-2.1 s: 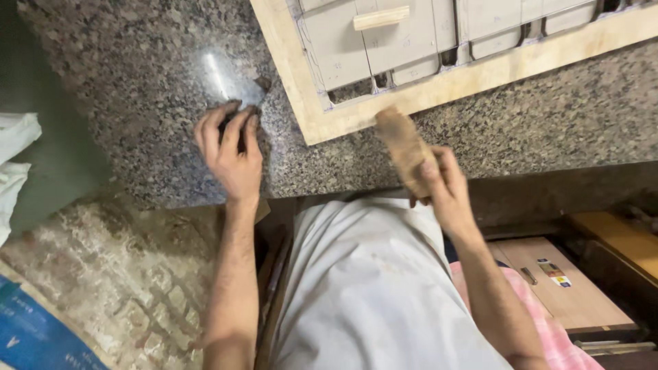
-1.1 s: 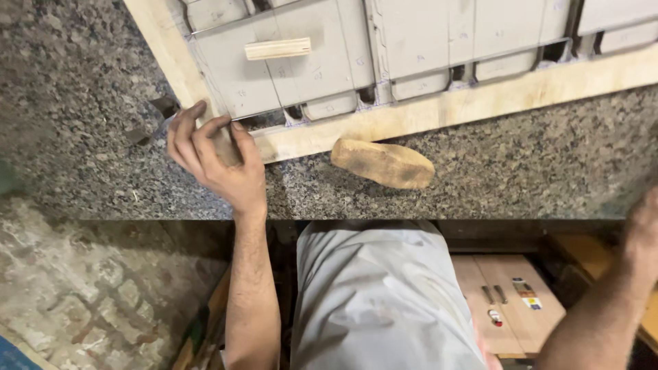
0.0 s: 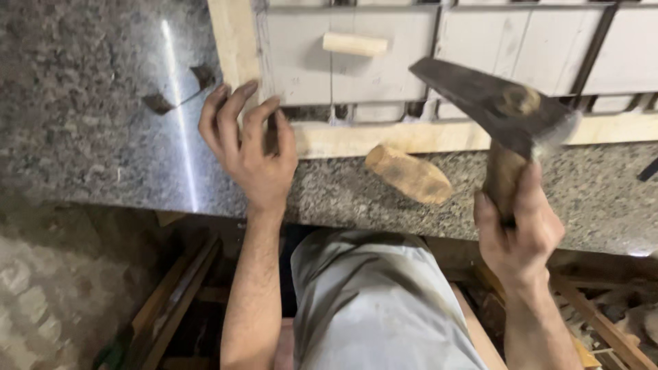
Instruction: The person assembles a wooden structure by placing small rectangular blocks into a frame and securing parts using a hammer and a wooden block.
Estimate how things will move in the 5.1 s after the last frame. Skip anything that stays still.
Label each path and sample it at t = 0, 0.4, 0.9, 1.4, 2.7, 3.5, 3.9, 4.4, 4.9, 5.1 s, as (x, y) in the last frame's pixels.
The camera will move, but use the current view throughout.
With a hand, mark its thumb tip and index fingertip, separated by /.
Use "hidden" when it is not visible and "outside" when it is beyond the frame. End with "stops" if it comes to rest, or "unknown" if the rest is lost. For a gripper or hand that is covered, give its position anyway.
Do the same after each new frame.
wooden-handled hammer: (509, 154) (487, 158) (346, 232) (240, 177) (227, 168) (348, 257) (498, 248) (535, 215) stops
bent dark metal strip: (181, 97) (181, 97) (181, 97) (181, 97) (181, 97) (184, 104) (185, 108) (284, 124) (298, 122) (289, 130)
left hand: (273, 111)/(270, 104) (274, 110)/(267, 100) (204, 98)/(204, 84) (218, 86)/(238, 80) (233, 80)/(238, 75) (189, 75)/(196, 51) (187, 127)/(186, 114) (275, 142)/(290, 132) (293, 137)/(301, 123) (290, 141)/(292, 124)
right hand: (481, 185)/(524, 154) (471, 211)/(520, 173) (348, 274)/(368, 226) (248, 235)/(247, 191) (226, 230)/(230, 187) (332, 281)/(357, 263) (481, 265)/(511, 255) (501, 237)/(512, 224) (370, 194)/(367, 174) (314, 165)/(306, 139)

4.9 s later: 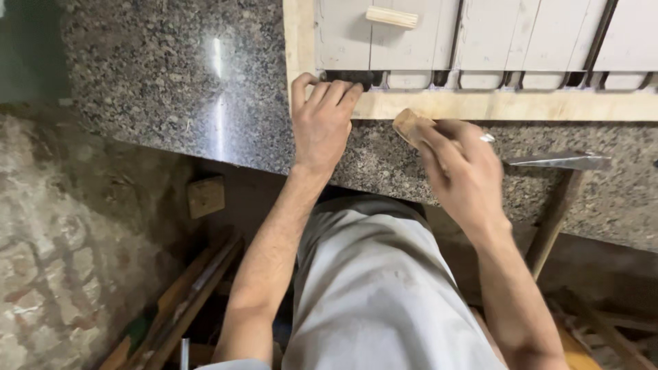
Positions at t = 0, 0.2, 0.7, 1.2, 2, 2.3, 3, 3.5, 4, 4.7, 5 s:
worn brown wooden block: (413, 128) (413, 128) (413, 128) (422, 138) (434, 152) (452, 129) (405, 88) (402, 97) (396, 112) (455, 159) (464, 165)
bent dark metal strip: (355, 83) (347, 87) (326, 87) (343, 87) (356, 92) stops
left hand: (348, 98)/(357, 85) (344, 101)/(349, 85) (301, 91)/(297, 78) (306, 87)/(306, 69) (312, 89)/(307, 76) (310, 89)/(308, 77) (306, 85)/(305, 74) (300, 89)/(301, 77) (307, 87)/(306, 72) (340, 90)/(333, 73) (331, 83)/(329, 64)
right hand: (419, 148)/(420, 126) (367, 121)/(365, 94) (358, 107)/(342, 89) (359, 113)/(343, 88) (445, 179)/(472, 137) (437, 153)/(465, 112) (394, 122)/(400, 82) (426, 137)/(429, 117) (395, 150)/(392, 116) (475, 167)/(485, 152) (430, 64)/(444, 40)

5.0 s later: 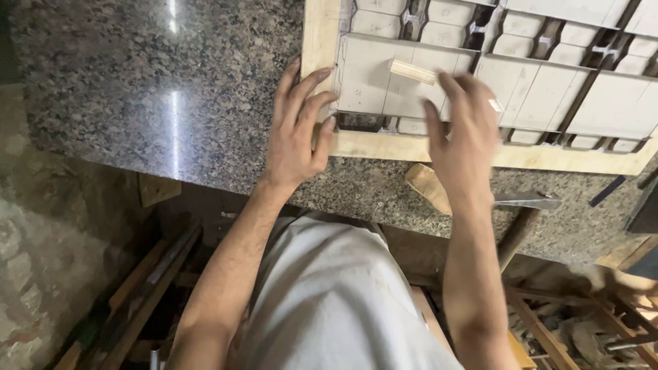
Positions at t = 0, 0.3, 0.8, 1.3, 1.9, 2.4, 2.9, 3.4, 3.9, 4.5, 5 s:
wooden-handled hammer: (520, 226) (520, 226) (520, 226) (520, 226) (520, 226) (520, 226) (524, 232) (438, 236) (393, 226) (404, 236) (380, 234)
small rectangular plywood block: (413, 72) (399, 93) (363, 124) (354, 123) (348, 119) (370, 123) (378, 124) (371, 118) stops
left hand: (333, 115)/(332, 95) (325, 113)/(327, 94) (327, 111)/(328, 97) (322, 107)/(328, 97) (317, 100)/(325, 93) (335, 104)/(339, 95) (353, 125)/(345, 112) (338, 124)/(338, 113) (328, 120)/(345, 114) (321, 119)/(341, 110) (323, 118)/(344, 111)
right hand: (431, 110)/(447, 91) (394, 106)/(406, 93) (371, 137)/(373, 112) (376, 132)/(367, 109) (356, 134)/(361, 108) (393, 161)/(404, 128) (506, 254)/(516, 253) (420, 277)/(468, 258) (368, 258)/(408, 242) (367, 254)/(410, 251) (362, 266)/(402, 257)

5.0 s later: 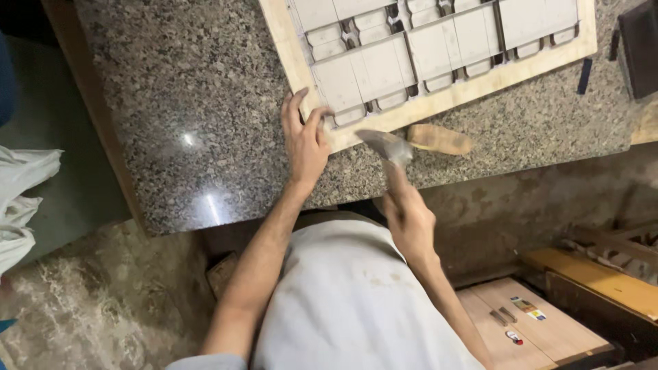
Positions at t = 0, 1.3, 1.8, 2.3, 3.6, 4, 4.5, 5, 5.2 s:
wooden-handled hammer: (395, 173) (651, 130) hidden hidden outside stops
plywood frame with gray panels: (437, 31) outside outside outside outside outside (365, 17) (349, 15) (356, 12)
left hand: (319, 127)/(329, 114) (384, 132)/(386, 119) (405, 135)/(407, 121) (402, 128)/(411, 117) (353, 90)/(362, 77) (314, 81)/(316, 66) (450, 188)/(440, 178) (421, 209)/(415, 201) (373, 220)/(369, 208)
right hand: (396, 200)/(412, 170) (617, 151)/(647, 131) unknown

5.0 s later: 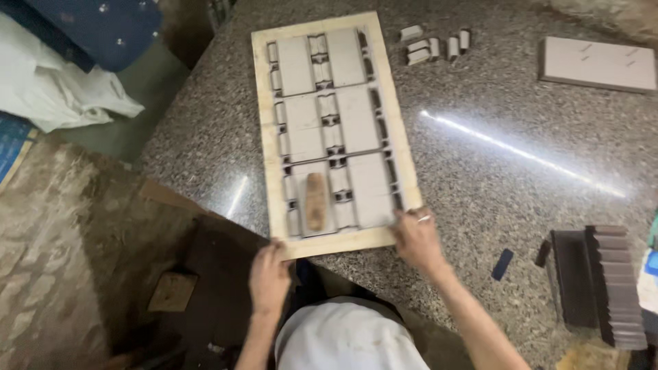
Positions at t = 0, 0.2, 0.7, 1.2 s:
plywood frame with gray panels: (329, 123) (334, 120) (332, 83) (297, 80)
left hand: (283, 255)/(280, 240) (243, 235)/(244, 220) (198, 160)/(205, 145) (273, 220)/(259, 204)
right hand: (387, 224)/(392, 206) (356, 251)/(364, 228) (291, 222)/(304, 196) (364, 137)/(365, 122)

